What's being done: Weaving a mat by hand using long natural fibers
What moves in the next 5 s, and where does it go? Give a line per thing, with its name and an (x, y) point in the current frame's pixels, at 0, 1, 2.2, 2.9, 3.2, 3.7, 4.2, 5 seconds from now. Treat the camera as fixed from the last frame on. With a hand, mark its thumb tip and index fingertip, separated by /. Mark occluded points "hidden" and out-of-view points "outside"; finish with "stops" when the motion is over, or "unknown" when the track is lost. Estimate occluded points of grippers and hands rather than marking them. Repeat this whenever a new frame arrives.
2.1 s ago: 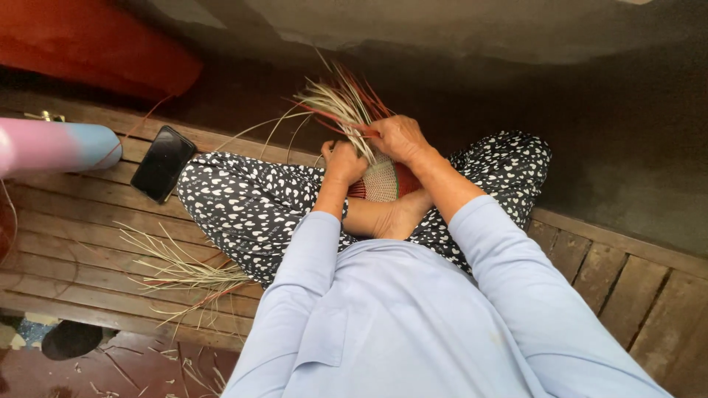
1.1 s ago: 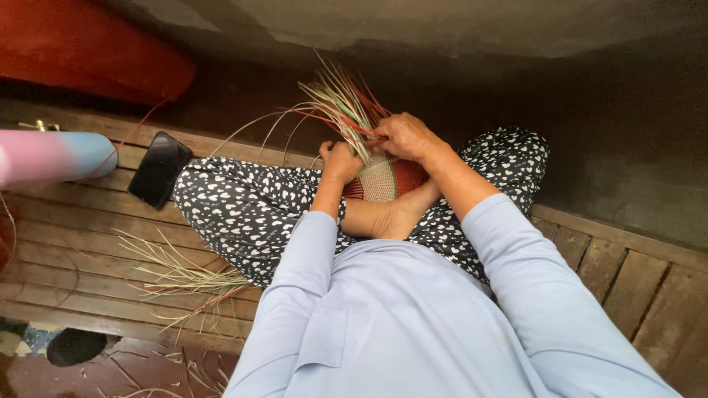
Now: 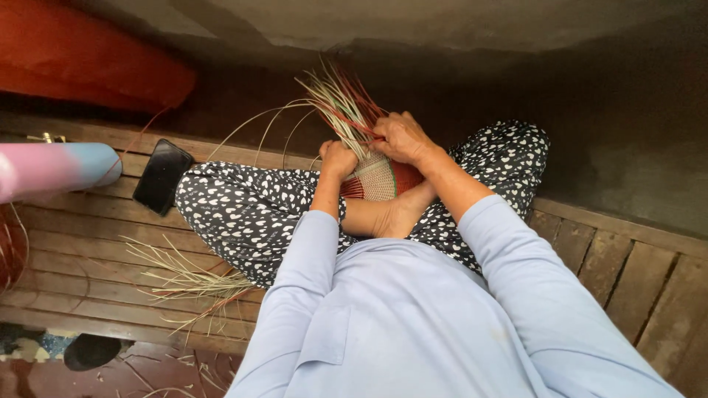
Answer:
left hand: (356, 148)/(354, 155) (361, 152)/(354, 155) (364, 150)/(359, 152) (367, 151)/(365, 154) (371, 148)/(364, 151) (364, 145)/(362, 147) (368, 148)/(367, 148) (368, 141)/(369, 144)
right hand: (368, 148)/(378, 142) (377, 158)/(382, 150) (360, 124)/(365, 120) (374, 139)/(378, 131) (384, 153)/(388, 145) (373, 144)/(379, 136) (375, 133)/(380, 128) (380, 140)/(382, 132)

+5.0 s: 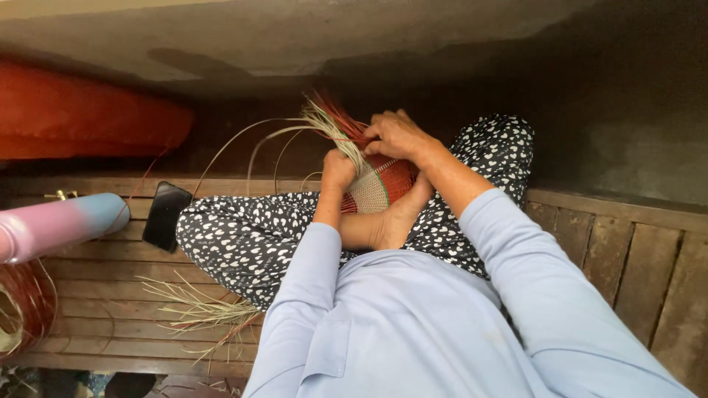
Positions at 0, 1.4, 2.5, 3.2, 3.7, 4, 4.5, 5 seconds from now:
left hand: (357, 154)/(359, 156) (363, 150)/(362, 151) (358, 150)/(361, 151) (361, 148)/(363, 150) (364, 148)/(364, 152) (371, 144)/(368, 146) (363, 145)/(361, 151) (370, 146)/(369, 147)
right hand: (365, 153)/(367, 144) (374, 154)/(373, 148) (371, 145)/(370, 140) (371, 147)/(371, 143) (370, 137)/(371, 133) (375, 143)/(376, 138) (370, 137)/(371, 135) (366, 129)/(368, 126)

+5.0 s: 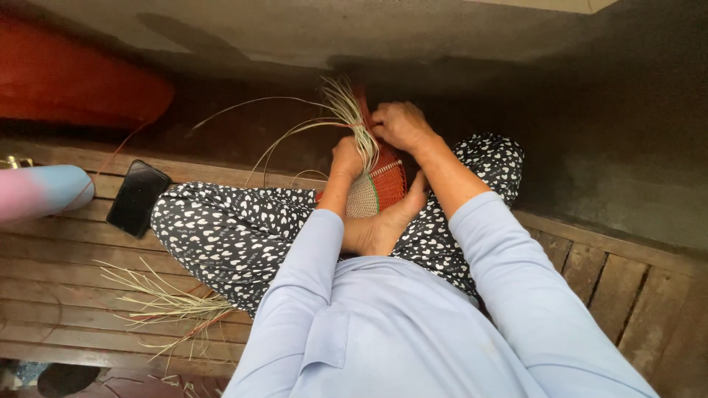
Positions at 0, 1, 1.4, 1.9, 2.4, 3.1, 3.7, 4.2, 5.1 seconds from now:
red and cream woven fiber mat: (370, 177) (369, 177) (356, 181) (359, 180) (362, 178) (370, 178) (363, 181) (375, 173) (350, 169)
left hand: (370, 146)/(368, 147) (354, 134)/(357, 132) (349, 124)/(341, 122) (347, 118)/(335, 110) (320, 105)/(316, 101) (264, 104)/(274, 102) (140, 52)/(128, 73) (382, 135)/(381, 128) (398, 168)/(397, 158)
right hand: (371, 129)/(373, 126) (341, 120)/(341, 110) (341, 160)/(353, 117) (366, 174)/(366, 168) (391, 191)/(385, 184) (456, 245)/(449, 249) (534, 342)/(525, 350) (400, 132)/(394, 130) (393, 113)/(397, 107)

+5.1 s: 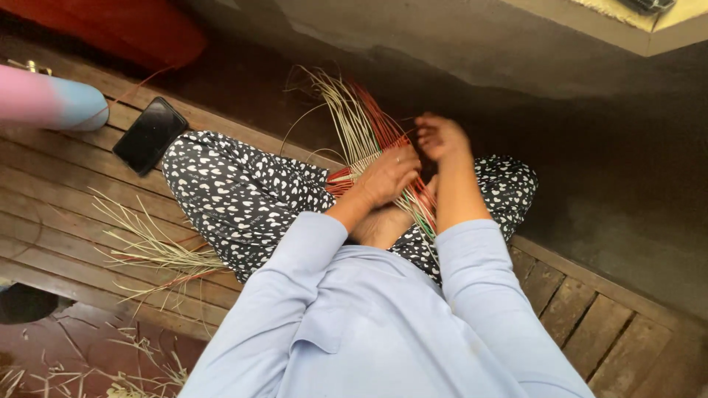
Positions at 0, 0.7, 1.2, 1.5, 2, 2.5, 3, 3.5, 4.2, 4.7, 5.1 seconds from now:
red and cream woven fiber mat: (374, 161) (395, 178) (399, 177) (398, 177) (397, 177) (397, 176) (398, 174) (397, 175) (401, 177) (394, 173) (392, 176)
left hand: (422, 172)/(422, 162) (409, 134)/(407, 135) (411, 141)/(404, 136) (410, 140)/(397, 137) (395, 130)/(388, 130) (403, 133)/(401, 138) (396, 133)/(390, 131) (397, 133)/(392, 138) (410, 136)/(401, 137) (392, 128)/(387, 128) (401, 118)/(394, 128)
right hand: (425, 118)/(429, 114) (416, 132)/(418, 140) (412, 130)/(410, 129) (379, 124)/(374, 125) (429, 111)/(423, 116) (394, 139)/(392, 145) (438, 100)/(427, 101) (402, 113)/(394, 124) (494, 91)/(492, 89) (396, 125)/(397, 129) (494, 87)/(489, 87)

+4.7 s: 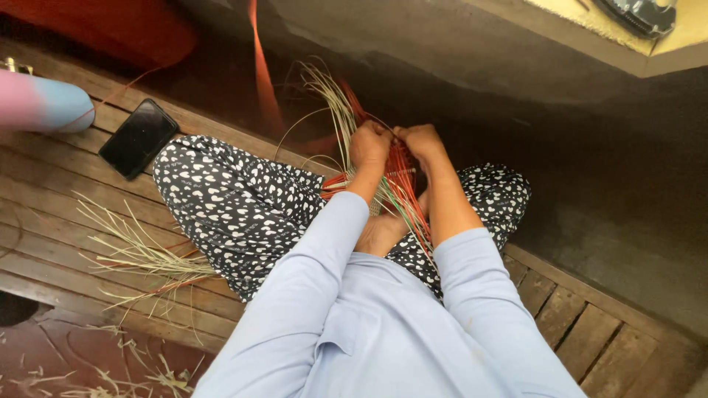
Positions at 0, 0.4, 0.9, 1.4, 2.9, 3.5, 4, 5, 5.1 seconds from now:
red and cream woven fiber mat: (389, 179) (388, 182) (375, 169) (374, 169) (383, 155) (389, 174) stops
left hand: (388, 134)/(382, 133) (397, 124)/(391, 134) (338, 158)/(338, 156) (323, 148)/(329, 150) (205, 241)/(216, 235) (162, 165)/(114, 127) (166, 167)/(127, 126) (167, 171)/(124, 130) (167, 171)/(124, 135)
right hand: (392, 131)/(393, 135) (491, 96)/(487, 97) (399, 124)/(399, 123) (400, 131)/(397, 130) (407, 126)/(409, 127) (426, 158)/(429, 149) (422, 157)/(426, 148) (419, 158)/(421, 150) (419, 159)/(421, 151)

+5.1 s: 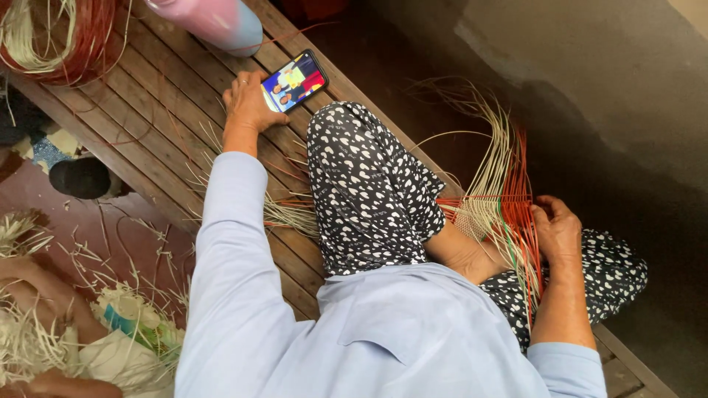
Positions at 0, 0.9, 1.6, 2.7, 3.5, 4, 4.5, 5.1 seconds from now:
black smartphone: (292, 83) (296, 134) (277, 103) (287, 110) stops
left hand: (287, 123)/(264, 76) (279, 147)/(249, 92) (280, 135)/(253, 95) (226, 140)/(254, 119) (230, 134)/(250, 115) (431, 159)/(426, 159) (466, 193)/(460, 184) (468, 191)/(462, 184)
right hand: (534, 206)/(537, 198) (405, 178)/(401, 152) (571, 263)/(584, 253) (571, 273)/(581, 263) (571, 271)/(580, 263) (548, 218)/(548, 212) (525, 190)/(525, 187) (527, 192)/(527, 190)

